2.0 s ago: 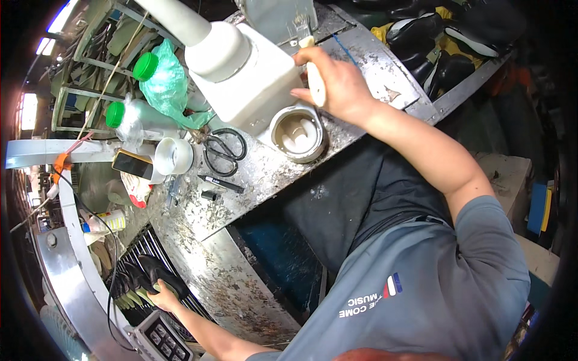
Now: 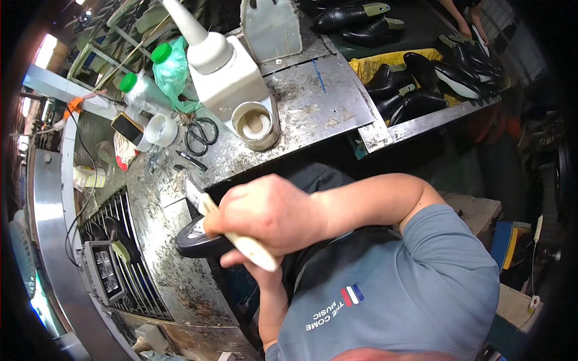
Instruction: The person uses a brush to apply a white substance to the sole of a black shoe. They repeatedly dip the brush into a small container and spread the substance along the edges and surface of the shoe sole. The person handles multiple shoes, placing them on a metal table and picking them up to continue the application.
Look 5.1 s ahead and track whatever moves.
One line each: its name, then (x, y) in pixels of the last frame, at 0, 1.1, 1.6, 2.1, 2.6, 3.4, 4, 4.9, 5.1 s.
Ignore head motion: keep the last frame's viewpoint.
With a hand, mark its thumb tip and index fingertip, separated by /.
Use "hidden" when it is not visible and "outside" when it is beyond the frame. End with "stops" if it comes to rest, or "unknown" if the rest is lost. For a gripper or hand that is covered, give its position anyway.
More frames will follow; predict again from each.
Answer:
paintbrush with cream handle: (226, 226) (281, 105) (259, 186) (244, 188) (288, 221) (277, 231) (224, 208) (249, 222) (262, 234)
black shoe with white sole: (212, 237) (248, 275) (232, 271) (229, 269) (225, 266) (226, 268) (222, 264) stops
left hand: (261, 249)/(242, 225) (234, 257)/(206, 254) (222, 293)/(213, 278) (225, 298)/(210, 273) (205, 270)/(191, 259) (220, 261)/(183, 243) (267, 291)/(241, 259) (214, 286)/(233, 251) (208, 286)/(226, 251)
right hand: (228, 255)/(217, 225) (265, 115)/(263, 104) (255, 201)/(242, 189) (230, 213)/(223, 203) (272, 241)/(263, 230) (268, 257)/(246, 241) (206, 233)/(185, 218) (237, 238)/(230, 232) (250, 252)/(248, 245)

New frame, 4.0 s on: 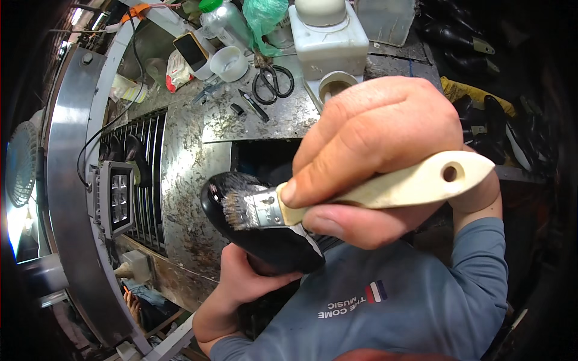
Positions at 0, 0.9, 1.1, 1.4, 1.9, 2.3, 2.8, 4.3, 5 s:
paintbrush with cream handle: (352, 196) (332, 206) (339, 222) (354, 160) (371, 93) (365, 113) (344, 224) (277, 208) (326, 162)
black shoe with white sole: (262, 230) (262, 229) (258, 226) (262, 229) (268, 231) (267, 228) (265, 227) (274, 275) (277, 251)
left hand: (300, 274)/(284, 232) (252, 255)/(275, 219) (243, 252)/(267, 216) (233, 250)/(255, 217) (233, 248)/(253, 219) (235, 245)/(254, 217) (234, 243)/(256, 217) (319, 228)/(354, 226) (260, 232)/(318, 223)
right hand: (309, 214)/(295, 189) (309, 218)/(305, 208) (315, 236)/(318, 229) (339, 166)/(335, 153) (358, 95)/(360, 87) (354, 127)/(350, 110) (318, 238)/(320, 229) (292, 237)/(278, 224) (310, 186)/(293, 169)

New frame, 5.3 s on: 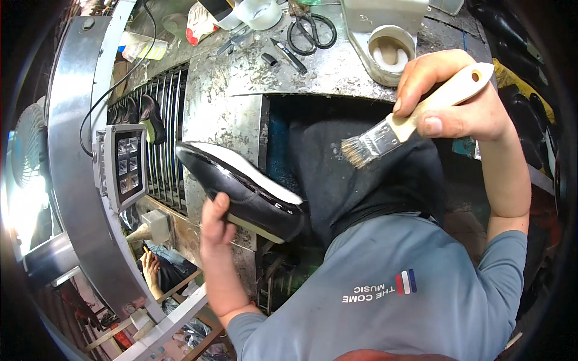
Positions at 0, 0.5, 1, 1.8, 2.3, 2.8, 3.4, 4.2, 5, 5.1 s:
paintbrush with cream handle: (415, 119) (424, 101) (441, 98) (530, 110) hidden hidden (443, 47) (450, 60) (406, 149) (405, 148)
black shoe with white sole: (244, 190) (167, 137) (170, 110) (163, 112) stops
black shoe with white sole: hidden hidden hidden hidden hidden (519, 224) (322, 207) (285, 219) (312, 224) (313, 224)
left hand: (219, 195)/(233, 175) (164, 135)/(151, 138) (164, 112)/(150, 115) (214, 146)/(203, 139) (255, 164)/(245, 154) (395, 144)/(411, 128) (315, 234)/(323, 177) (316, 219)/(282, 196) (285, 250)/(291, 231) (285, 250)/(292, 233)
right hand: (423, 138)/(400, 108) (438, 110)/(422, 90) (453, 99)/(446, 92) (510, 113)/(528, 100) unknown

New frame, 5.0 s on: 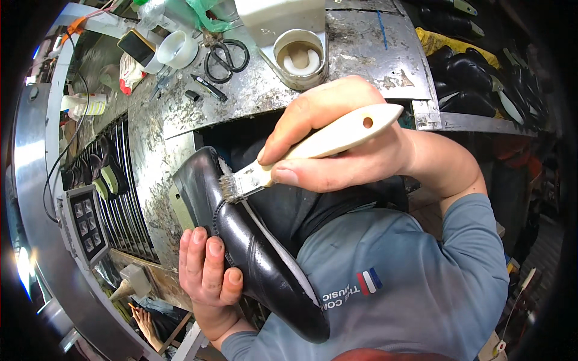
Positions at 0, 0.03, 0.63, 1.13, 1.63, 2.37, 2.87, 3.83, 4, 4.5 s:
paintbrush with cream handle: (307, 152) (305, 151) (358, 221) (368, 249) (355, 265) (292, 179) (297, 175) (327, 70) (336, 44) (334, 54)
black shoe with white sole: (251, 245) (251, 246) (243, 238) (237, 232) (240, 226) (239, 225) (242, 225) (243, 231) stops
left hand: (235, 275)/(229, 257) (236, 275)/(230, 258) (216, 234)/(204, 228) (218, 215)/(177, 197) (240, 219)/(203, 193) (283, 285)/(267, 231) (252, 275)/(257, 217) (207, 253)/(227, 211) (205, 250)/(223, 212) (203, 248)/(221, 209)
right hand: (285, 176)/(271, 155) (284, 176)/(270, 157) (328, 246)/(320, 230) (337, 271)/(326, 252) (327, 289)/(307, 267) (237, 203)/(208, 189) (261, 197)/(248, 187) (310, 97)/(305, 84) (320, 52)/(320, 44) (321, 60)/(323, 50)

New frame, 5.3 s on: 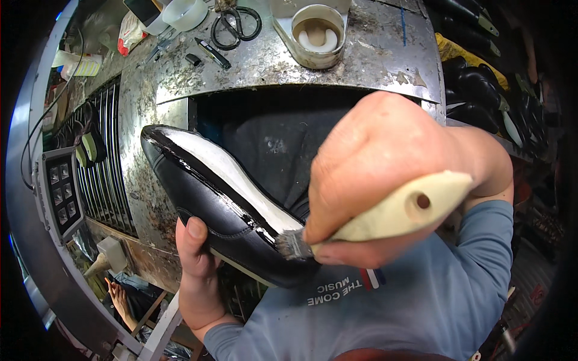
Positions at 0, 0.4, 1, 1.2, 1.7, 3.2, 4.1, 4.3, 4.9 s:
paintbrush with cream handle: (366, 226) (399, 253) (342, 197) (284, 185) (297, 171) (393, 73) (470, 74) (463, 64) hidden
black shoe with white sole: (230, 208) (248, 210) (248, 255) (248, 260) (265, 245) (105, 134) (100, 133) stops
left hand: (186, 222)/(213, 182) (193, 199)/(225, 171) (255, 182)/(300, 162) (262, 182)/(310, 163) (271, 180)/(327, 162) (101, 133)/(89, 141) (148, 165)/(137, 158) (170, 165)/(157, 157) (224, 170)/(209, 153)
right hand: (324, 242)/(326, 234) (329, 268)/(322, 259) (316, 240)/(305, 232) (302, 237)/(295, 233) (305, 221)/(302, 221) (408, 68)/(396, 66) (446, 83)/(468, 68) (456, 76)/(460, 62) unknown

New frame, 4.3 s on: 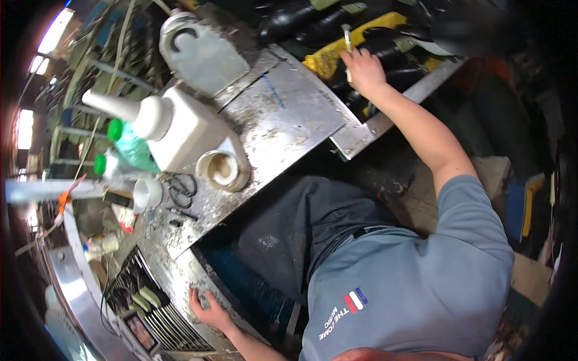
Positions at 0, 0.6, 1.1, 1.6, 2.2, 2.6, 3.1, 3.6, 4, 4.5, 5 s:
paintbrush with cream handle: (349, 54) (441, 4) (211, 213) (224, 157) (230, 165) (231, 164) (242, 267) (246, 276) (266, 297) (278, 318) (257, 325)
black shoe with white sole: hidden (380, 35) (280, 278) (266, 296) (240, 315) (255, 323) (250, 320) (247, 318) (243, 314) (238, 309) (243, 306)
left hand: (206, 293)/(195, 291) (236, 283)/(220, 277) (306, 315)/(299, 248) (280, 324)/(259, 275) (279, 315)/(235, 293) (260, 309)/(227, 319) (248, 339)/(235, 333) (248, 338)/(236, 330) (232, 319)/(225, 320) (222, 305)/(203, 305) (233, 297)/(200, 297)
right hand: (354, 70)/(344, 55) (415, 4)/outside (240, 260)/(184, 205) (219, 169)/(221, 156) (226, 173)/(222, 165) (228, 173)/(218, 163) (239, 281)/(229, 272) (242, 293)/(235, 287) (261, 313)/(253, 307) (273, 327)/(257, 323) (256, 336)/(239, 329)

